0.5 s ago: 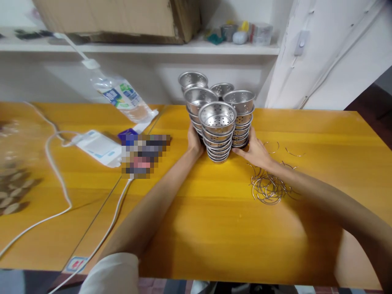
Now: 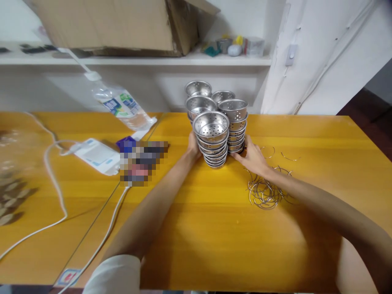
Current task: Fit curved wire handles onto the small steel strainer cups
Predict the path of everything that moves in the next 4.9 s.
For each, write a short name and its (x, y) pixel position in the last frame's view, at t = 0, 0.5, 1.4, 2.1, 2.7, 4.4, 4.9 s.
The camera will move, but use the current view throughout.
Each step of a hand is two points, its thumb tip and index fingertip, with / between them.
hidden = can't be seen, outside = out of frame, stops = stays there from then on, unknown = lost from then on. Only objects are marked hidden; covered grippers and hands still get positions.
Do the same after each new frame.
small steel strainer cup: (233, 109) (241, 108) (249, 94) stops
stack of steel strainer cups: (236, 133) (244, 130) (249, 120) stops
leaning stack of steel strainer cups: (213, 142) (213, 142) (218, 140) (230, 144) (231, 130) (228, 135) (231, 136)
small steel strainer cup: (211, 127) (211, 127) (216, 127) (233, 138) (231, 114) (224, 125) (226, 128)
right hand: (231, 153)/(237, 138) (241, 150)/(247, 136) (256, 144)/(258, 137) (238, 153)/(234, 132) (227, 128)/(230, 117) unknown

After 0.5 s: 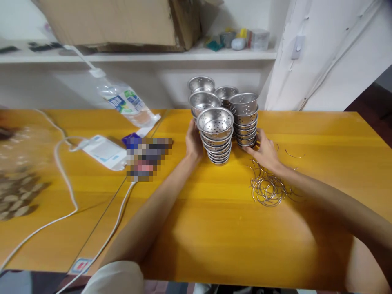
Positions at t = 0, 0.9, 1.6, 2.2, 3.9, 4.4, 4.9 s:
small steel strainer cup: (244, 104) (252, 89) stops
stack of steel strainer cups: (246, 127) (252, 117) stops
leaning stack of steel strainer cups: (217, 138) (220, 136) (232, 140) (233, 127) (231, 131) (233, 132) (235, 135)
small steel strainer cup: (215, 123) (218, 123) (235, 134) (233, 110) (226, 121) (229, 124) (231, 125)
left hand: (191, 120)/(199, 121) (226, 159)/(214, 153) (236, 149)/(228, 152) (240, 149)/(228, 137) (231, 148)/(221, 142) (228, 149)/(220, 143) (235, 139)/(227, 124)
right hand: (243, 147)/(250, 133) (259, 141)/(260, 133) (241, 150)/(236, 129) (229, 124)/(232, 113) unknown

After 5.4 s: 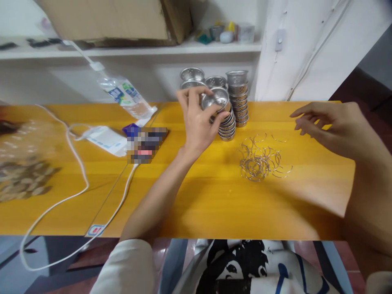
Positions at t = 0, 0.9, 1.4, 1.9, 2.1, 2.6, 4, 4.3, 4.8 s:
small steel strainer cup: (216, 101) (231, 156) (241, 160) (241, 164) (241, 166) (246, 174) (240, 169) stops
curved wire handle: hidden hidden hidden hidden (280, 141) (255, 164) (249, 169) (245, 168) (245, 166)
left hand: (231, 112)/(219, 111) (229, 168)/(226, 164) (245, 170)/(243, 149) (243, 176)/(243, 149) (244, 180)/(243, 149) (249, 190)/(247, 158) (247, 182)/(246, 156) stops
right hand: (298, 121)/(293, 120) (271, 154)/(265, 149) (291, 145)/(286, 142) unknown

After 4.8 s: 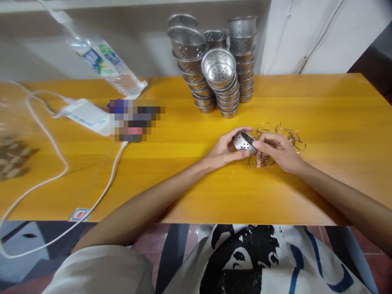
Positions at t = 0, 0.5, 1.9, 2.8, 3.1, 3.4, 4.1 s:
small steel strainer cup: (244, 142) (245, 143) (274, 80) (273, 74) (273, 70) stops
small steel strainer cup: (218, 68) (218, 68) (218, 68) (218, 68) (216, 68) (217, 44) (231, 131)
left hand: (252, 156)/(254, 132) (254, 156)/(255, 131) (239, 144)/(245, 127) (238, 145)/(242, 132) (238, 145)/(242, 132) (240, 143)/(239, 128) (238, 144)/(232, 118)
right hand: (253, 145)/(260, 153) (249, 146)/(260, 154) (277, 78)/(280, 75) (229, 92)/(224, 70) (215, 84)/(220, 85) (220, 67)/(226, 70) (283, 113)/(280, 112)

